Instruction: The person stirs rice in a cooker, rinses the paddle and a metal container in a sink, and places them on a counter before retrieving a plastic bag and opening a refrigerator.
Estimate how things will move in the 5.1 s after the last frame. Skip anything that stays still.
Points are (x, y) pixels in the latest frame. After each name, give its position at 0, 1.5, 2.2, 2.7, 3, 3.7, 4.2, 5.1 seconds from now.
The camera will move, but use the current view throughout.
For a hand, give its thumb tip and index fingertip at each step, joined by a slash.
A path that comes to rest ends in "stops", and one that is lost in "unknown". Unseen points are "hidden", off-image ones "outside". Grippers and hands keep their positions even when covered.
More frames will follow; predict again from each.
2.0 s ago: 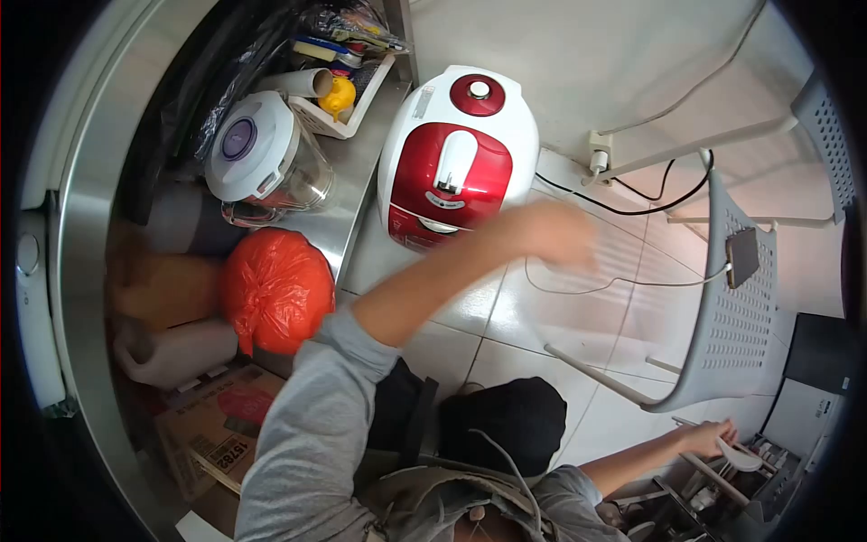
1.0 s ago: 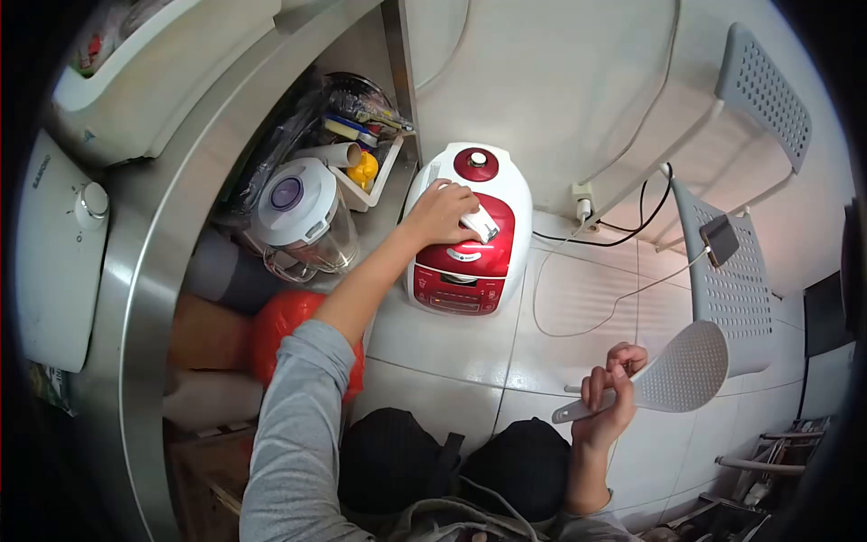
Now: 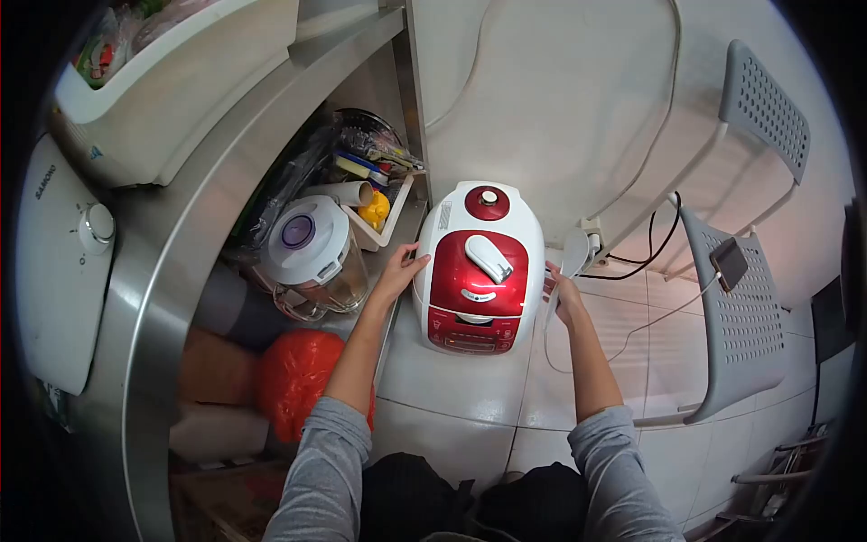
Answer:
white plastic rice paddle: (570, 262) (534, 223) (535, 218) (561, 204) (585, 203) (607, 200) (607, 165) (667, 197)
red and white rice cooker lid: (481, 252) (481, 252) (481, 252) (481, 252) (499, 279) (518, 157) stops
left hand: (426, 257)/(420, 245) (407, 248)/(408, 244) (397, 273)/(398, 269) (473, 307)/(430, 253) (478, 346)/(443, 269) (406, 209)/(413, 211) (276, 159)/(290, 134) (185, 177)/(209, 146)
right hand: (555, 271)/(548, 263) (533, 236)/(538, 235) (534, 232)/(542, 226) (558, 215)/(558, 216) (580, 217)/(581, 215) (605, 225)/(608, 213) (609, 192)/(606, 184) (644, 229)/(652, 217)

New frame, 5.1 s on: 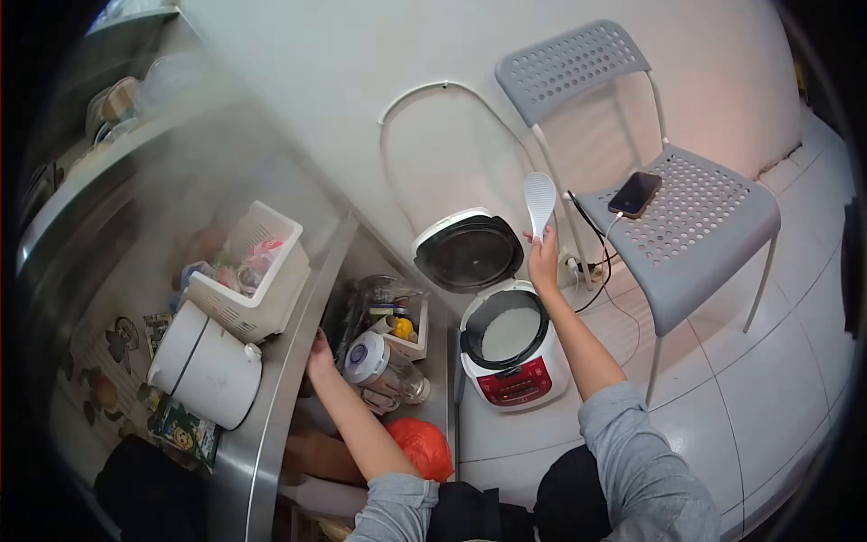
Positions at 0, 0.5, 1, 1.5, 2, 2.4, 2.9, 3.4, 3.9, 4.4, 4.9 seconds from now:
white plastic rice paddle: (539, 206) (565, 196) (564, 198) (516, 212) (501, 312) (515, 323) (480, 329) (516, 315) (497, 332) (498, 315) (487, 317)
left hand: (286, 336)/(293, 320) (284, 341)/(288, 327) (283, 335)/(287, 323) (287, 338)/(288, 324) (337, 323)/(333, 324) (352, 326)/(348, 327) (330, 330)/(325, 328) (329, 330)/(324, 328) (326, 326)/(322, 323) stops
right hand: (538, 238)/(543, 225) (558, 229)/(563, 218) (557, 230)/(562, 219) (525, 242)/(524, 244) (507, 305)/(511, 301) (516, 318)/(522, 322) (502, 329)/(504, 325) (520, 303)/(523, 302) (514, 326)/(517, 326) (504, 310)/(506, 311) (508, 307)/(512, 308)

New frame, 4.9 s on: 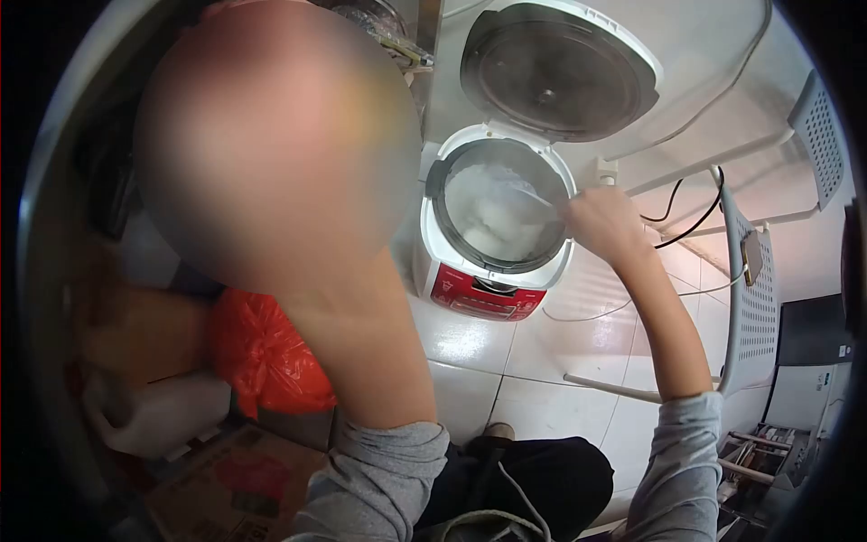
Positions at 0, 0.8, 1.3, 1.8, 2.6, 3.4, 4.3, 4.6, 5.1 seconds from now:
white plastic rice paddle: (531, 195) (549, 216) (507, 195) hidden hidden (483, 246) (558, 221) (513, 195) (521, 191)
left hand: (200, 44)/(192, 29) (175, 53)/(167, 46) (161, 35)/(153, 32) (146, 53)/(143, 50) (399, 212)/(406, 204) (405, 221)/(413, 208) stops
right hand: (582, 218)/(582, 221) (579, 207)/(580, 211) (523, 206)/(521, 206) (538, 183)/(535, 183) (543, 236)/(542, 234) (501, 237)/(496, 245) (583, 262)/(575, 263) (522, 223)/(523, 223) (552, 207)/(558, 211)

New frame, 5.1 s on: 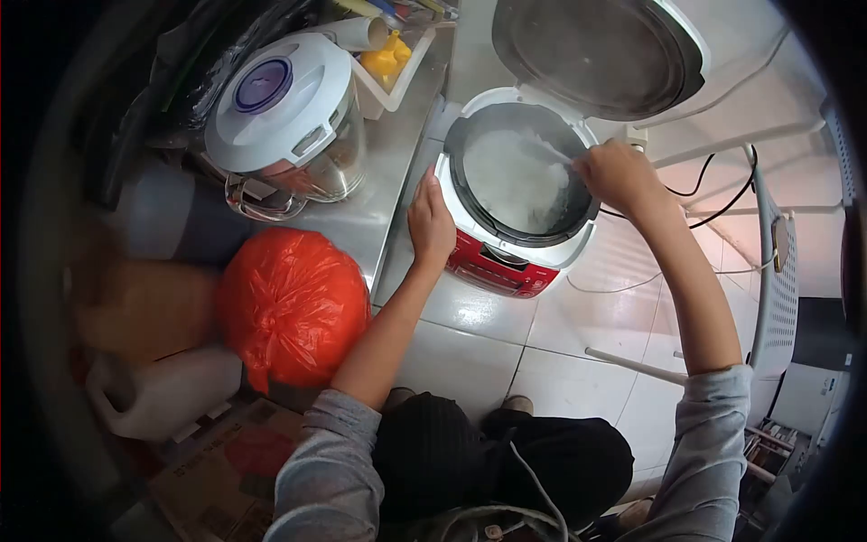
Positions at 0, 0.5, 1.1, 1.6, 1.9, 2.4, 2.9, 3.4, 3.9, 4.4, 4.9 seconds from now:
white plastic rice paddle: (553, 150) (535, 136) (541, 198) (560, 161) (577, 189) (528, 171) (522, 185) (510, 186) (495, 209) (571, 139) (513, 189)
left hand: (431, 180)/(432, 168) (432, 181)/(431, 167) (438, 184)/(428, 168) (431, 195)/(428, 175) (428, 195)/(429, 176) (428, 195)/(427, 172) (438, 198)/(428, 176) stops
right hand: (585, 169)/(591, 174) (544, 155)/(550, 155) (572, 230)/(569, 217) (601, 213)/(604, 198) (615, 211)/(609, 192) (552, 181)/(552, 173) (531, 169)/(534, 180) (564, 212)/(542, 194) (525, 224)/(520, 212) (601, 160)/(601, 159) (552, 204)/(554, 203)

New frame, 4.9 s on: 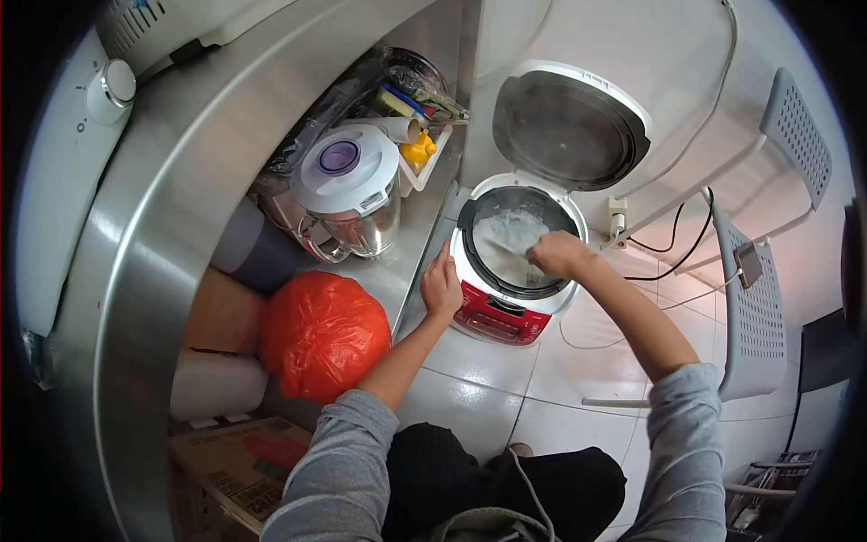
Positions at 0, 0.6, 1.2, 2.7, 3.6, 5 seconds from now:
white plastic rice paddle: (509, 252) (529, 224) (550, 210) (531, 267) (547, 216) (587, 239)
right hand: (540, 263)/(542, 263) (557, 247)/(556, 248) (571, 227)/(572, 227) (567, 270)/(567, 271) (566, 240)/(569, 230) (615, 263)/(622, 255)

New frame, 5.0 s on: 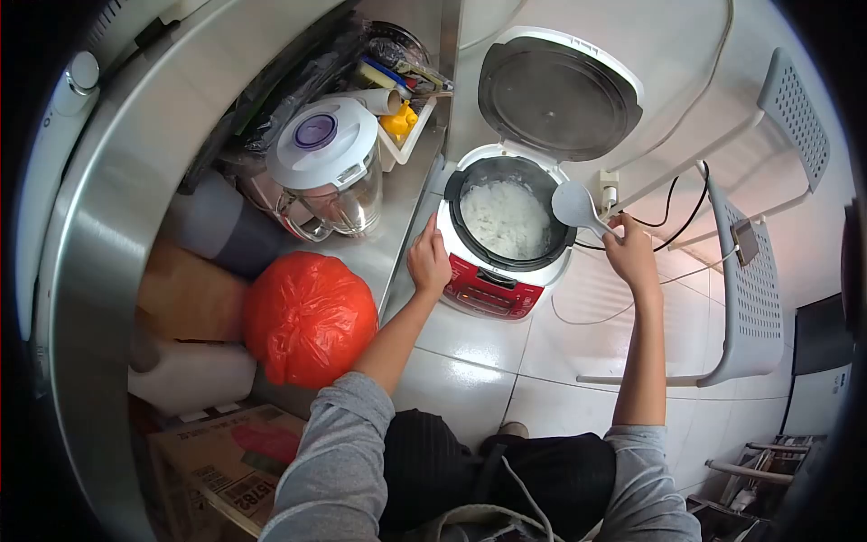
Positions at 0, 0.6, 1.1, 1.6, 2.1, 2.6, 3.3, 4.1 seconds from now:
white plastic rice paddle: (578, 210) (577, 211) (576, 213) (552, 216) (535, 209) (529, 226) (524, 235) (552, 225)
right hand: (608, 235)/(615, 227) (607, 237)/(614, 227) (606, 239)/(612, 230) (580, 241)/(585, 228) (560, 239)/(561, 225) (578, 251)/(576, 238) (559, 247)/(565, 253) (561, 248)/(567, 252)

